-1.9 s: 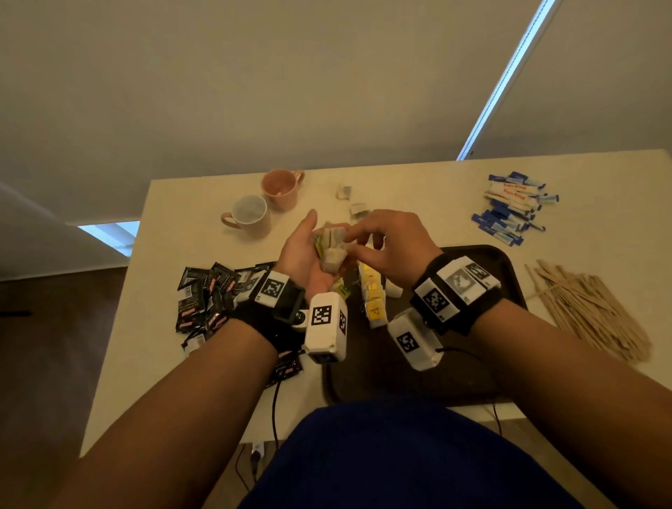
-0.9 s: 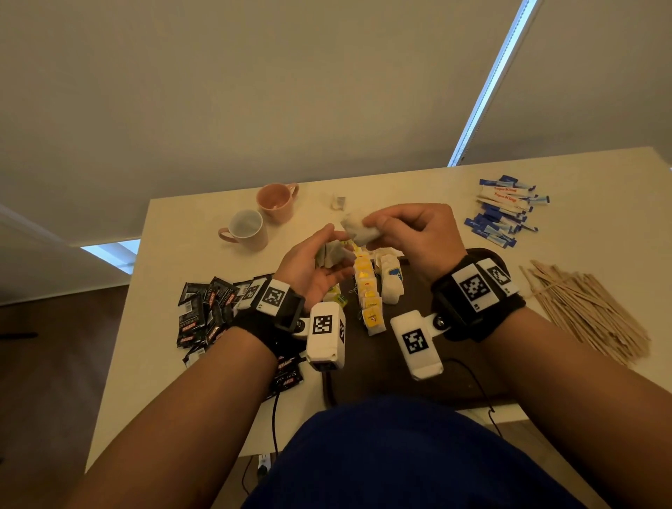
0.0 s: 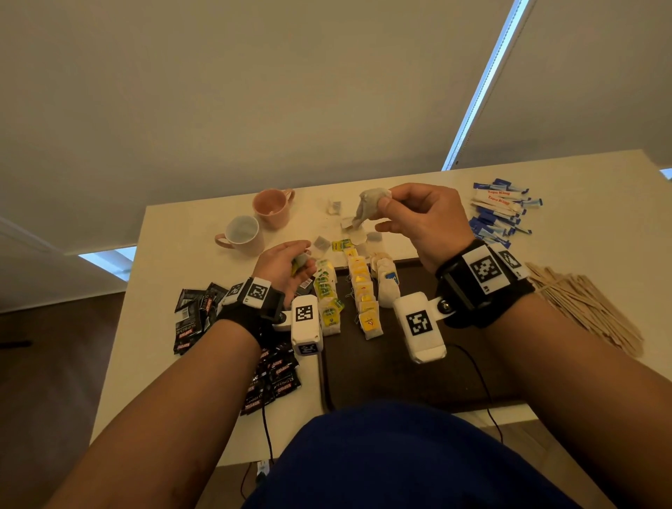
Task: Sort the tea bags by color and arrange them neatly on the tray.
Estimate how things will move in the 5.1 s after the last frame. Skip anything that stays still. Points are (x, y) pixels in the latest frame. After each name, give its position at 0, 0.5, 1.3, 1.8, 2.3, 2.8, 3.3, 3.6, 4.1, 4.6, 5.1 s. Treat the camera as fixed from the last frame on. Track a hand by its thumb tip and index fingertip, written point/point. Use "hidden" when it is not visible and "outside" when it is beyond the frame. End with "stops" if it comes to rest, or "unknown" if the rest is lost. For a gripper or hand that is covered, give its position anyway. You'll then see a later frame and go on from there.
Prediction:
tea bag with green tag: (370, 205) (371, 221) (354, 219) (350, 239) (351, 229) (343, 223) (356, 200) (353, 193) (354, 206) (351, 246) (352, 240)
left hand: (307, 245)/(310, 246) (328, 229)/(327, 227) (349, 209)/(349, 206) (345, 222)/(350, 221) (345, 211)/(351, 207) (337, 200)/(340, 200) (341, 180)/(347, 183) (335, 176)/(339, 181) (335, 189)/(345, 196) (339, 229)/(342, 235) (338, 223)/(345, 226)
right hand: (380, 200)/(376, 200) (377, 210)/(375, 215) (365, 221)/(355, 238) (367, 223)/(365, 234) (353, 218)/(356, 231) (356, 224)/(350, 239) (344, 256)/(337, 268) (356, 271)/(339, 267) (355, 254)/(349, 258) (356, 202)/(353, 194) (358, 224)/(358, 214)

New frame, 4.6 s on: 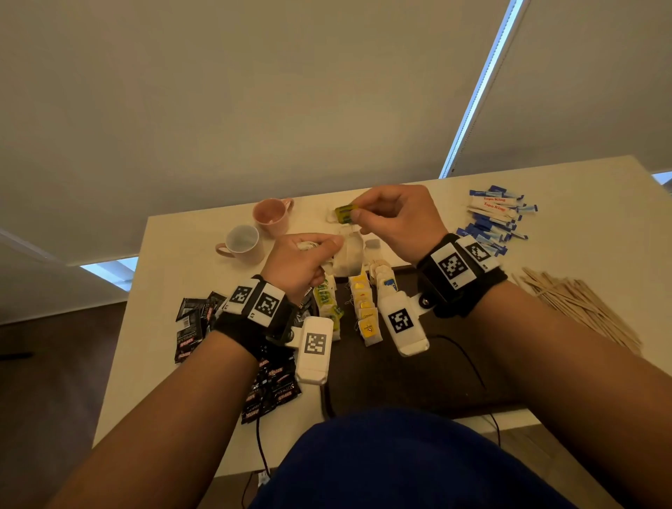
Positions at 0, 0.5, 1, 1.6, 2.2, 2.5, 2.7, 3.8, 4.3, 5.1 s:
tea bag with green tag: (349, 254) (350, 247) (342, 254) (331, 336) (332, 334) (331, 335) (331, 333) (332, 326) stops
white tea bag: hidden hidden hidden hidden hidden hidden hidden (323, 270) (320, 261) (359, 251)
left hand: (337, 237)/(340, 243) (336, 231)/(343, 234) (335, 242)/(335, 243) (324, 263)/(327, 269) (324, 278)/(326, 282) (322, 278)/(324, 283) (318, 278)/(321, 283) (314, 270)/(329, 258) (312, 268)/(333, 257) (306, 258)/(316, 257)
right hand: (353, 211)/(350, 203) (356, 232)/(355, 223) (346, 249)/(350, 248) (334, 328)/(335, 326) (335, 326)/(345, 329) (331, 335)/(346, 329) (333, 346)/(345, 332) (337, 270)/(340, 270) (332, 264)/(330, 259) (372, 237)/(370, 230)

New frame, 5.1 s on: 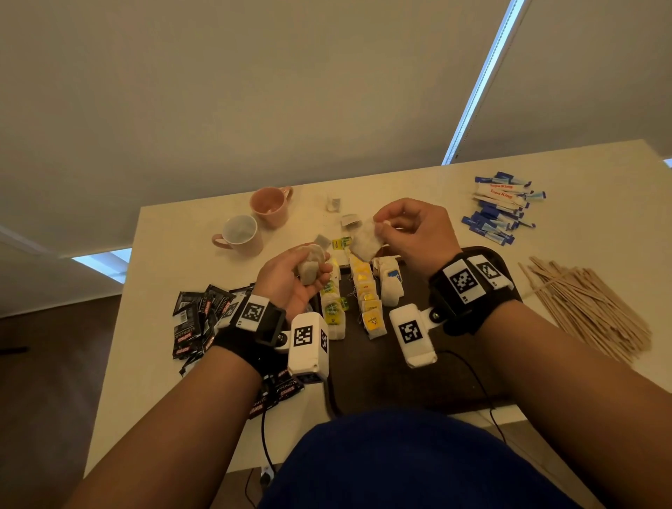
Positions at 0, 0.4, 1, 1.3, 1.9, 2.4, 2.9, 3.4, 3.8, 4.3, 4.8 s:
white tea bag: (366, 242) (379, 244) (401, 298) (401, 300) (401, 300) (401, 300) (401, 300) (401, 300) (401, 300) (401, 300) hidden
white tea bag: hidden (318, 254) (335, 274) (351, 275) (378, 253) (387, 290) (373, 284) (382, 283) (379, 271) (383, 259) (399, 318)
small white tea bag: (308, 272) (308, 275) (330, 286) (342, 291) (368, 289) (353, 280) (363, 265) (361, 260) hidden hidden hidden
left hand: (308, 250)/(318, 249) (307, 252)/(313, 249) (333, 264)/(337, 261) (342, 269)/(343, 269) (368, 286)/(374, 269) (349, 267)/(365, 263) (359, 257)/(376, 253) (360, 237)/(379, 234) (368, 234)/(396, 243) (388, 268)/(398, 263) (348, 280)/(359, 271)
right hand: (378, 228)/(376, 220) (388, 228)/(383, 226) (395, 293)/(393, 292) (400, 284)/(399, 281) (389, 244)/(390, 249) (389, 281)/(386, 282) (381, 275)/(376, 274) (389, 277)/(384, 274) (386, 245)/(380, 230) (389, 249)/(389, 247) (403, 309)/(398, 306)

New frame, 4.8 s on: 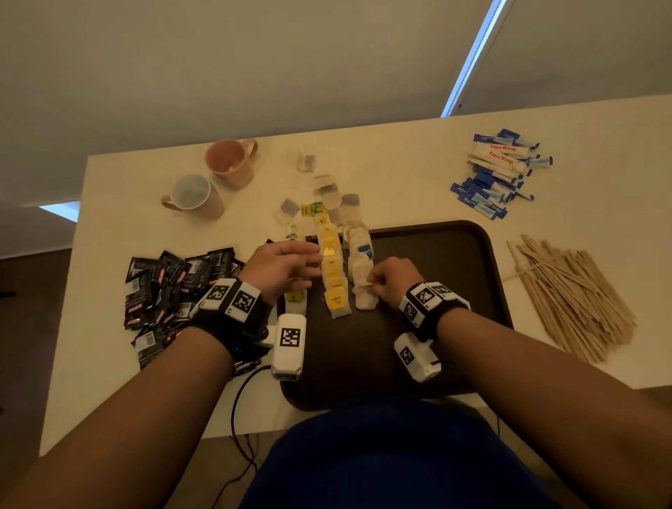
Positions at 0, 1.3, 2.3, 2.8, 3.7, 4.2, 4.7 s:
white tea bag: (365, 297) (365, 280) stops
tea bag with yellow tag: (324, 185) (324, 185) (325, 193) (326, 198) (325, 198) (315, 242) (312, 268)
tea bag with yellow tag: (306, 162) (308, 158) hidden hidden (320, 161) (270, 246) (272, 276)
tea bag with yellow tag: (288, 210) hidden hidden hidden hidden (261, 222) (261, 245)
left hand: (304, 260)/(318, 250) (288, 215)/(305, 158) (300, 218)/(336, 179) (320, 209)/(329, 197) (338, 182)/(329, 167) (278, 236)/(283, 222) (289, 248)/(292, 251)
right hand: (370, 288)/(366, 284) (355, 285)/(367, 290) (348, 288)/(355, 290) (349, 295)/(354, 297) (334, 191)/(339, 204) (330, 243)/(331, 236) (331, 257)/(320, 256)

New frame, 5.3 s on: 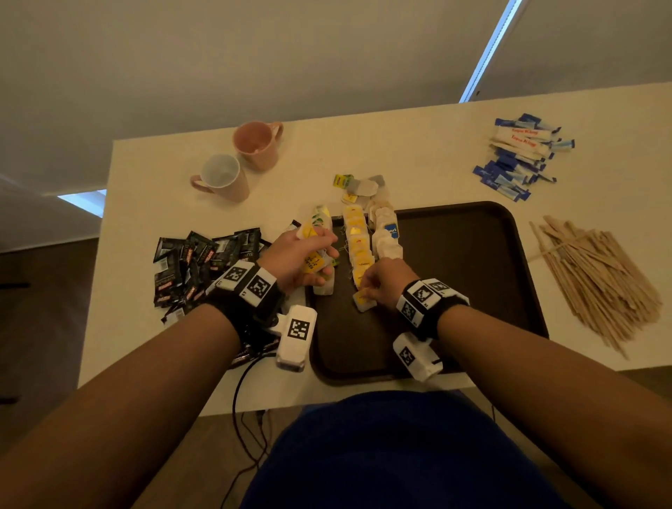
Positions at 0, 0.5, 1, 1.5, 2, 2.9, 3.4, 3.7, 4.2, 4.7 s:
tea bag with yellow tag: (316, 260) (312, 271) (324, 257) (357, 240) (367, 297) hidden hidden hidden hidden hidden
tea bag with yellow tag: (307, 233) (303, 244) (314, 261) (325, 278) (324, 288) (370, 306) (366, 304) (360, 304) (364, 309) (361, 299)
left hand: (333, 238)/(337, 241) (326, 250)/(331, 248) (354, 275)/(358, 271) (332, 285)/(342, 266) (329, 291)/(331, 285) (364, 307)/(356, 294) (363, 306)/(360, 304) (356, 309)/(348, 295) (354, 315)/(353, 312) (359, 308)/(359, 299)
right hand: (363, 292)/(361, 288) (365, 283)/(371, 273) (327, 253)/(319, 242) (363, 236)/(367, 230) (366, 292)/(366, 287) (377, 306)/(379, 306) (368, 301)/(373, 283) (360, 298)/(375, 290) (368, 317)/(376, 315) (363, 303)/(372, 290)

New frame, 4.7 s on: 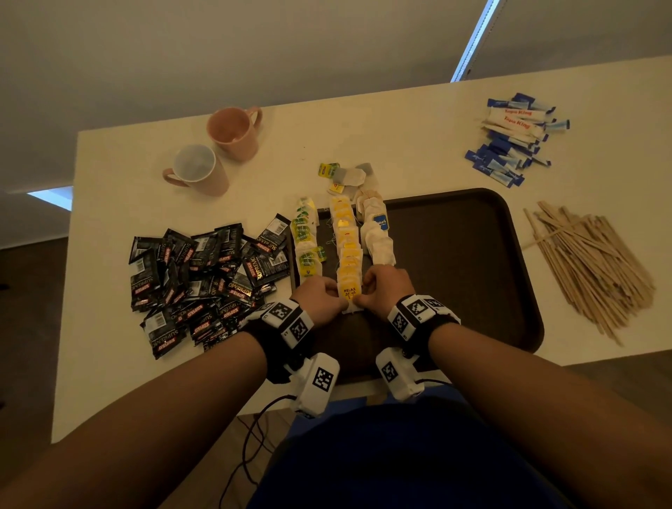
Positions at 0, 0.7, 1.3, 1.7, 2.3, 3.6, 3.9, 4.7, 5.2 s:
tea bag with yellow tag: (351, 295) (345, 297) (346, 298) (344, 293) (344, 293) (345, 300) (344, 299) (335, 301) (335, 301)
row of yellow-tagged tea bags: (348, 249) (344, 249) (340, 250) (337, 248) (333, 247) (331, 253) stops
left hand: (349, 305)/(348, 295) (348, 305)/(348, 293) (341, 307)/(348, 295) (343, 301)/(348, 292) (329, 307)/(333, 284) (332, 320)/(334, 291) (330, 319)/(334, 295) (286, 298)/(288, 290) (283, 314)/(286, 308)
right hand: (353, 299)/(362, 285) (352, 270)/(350, 260) (337, 257)/(337, 244) (335, 241)/(335, 235) (335, 238)/(330, 229) (337, 259)/(339, 260) (354, 289)/(363, 292) (350, 277)/(351, 280) (344, 255)/(345, 250)

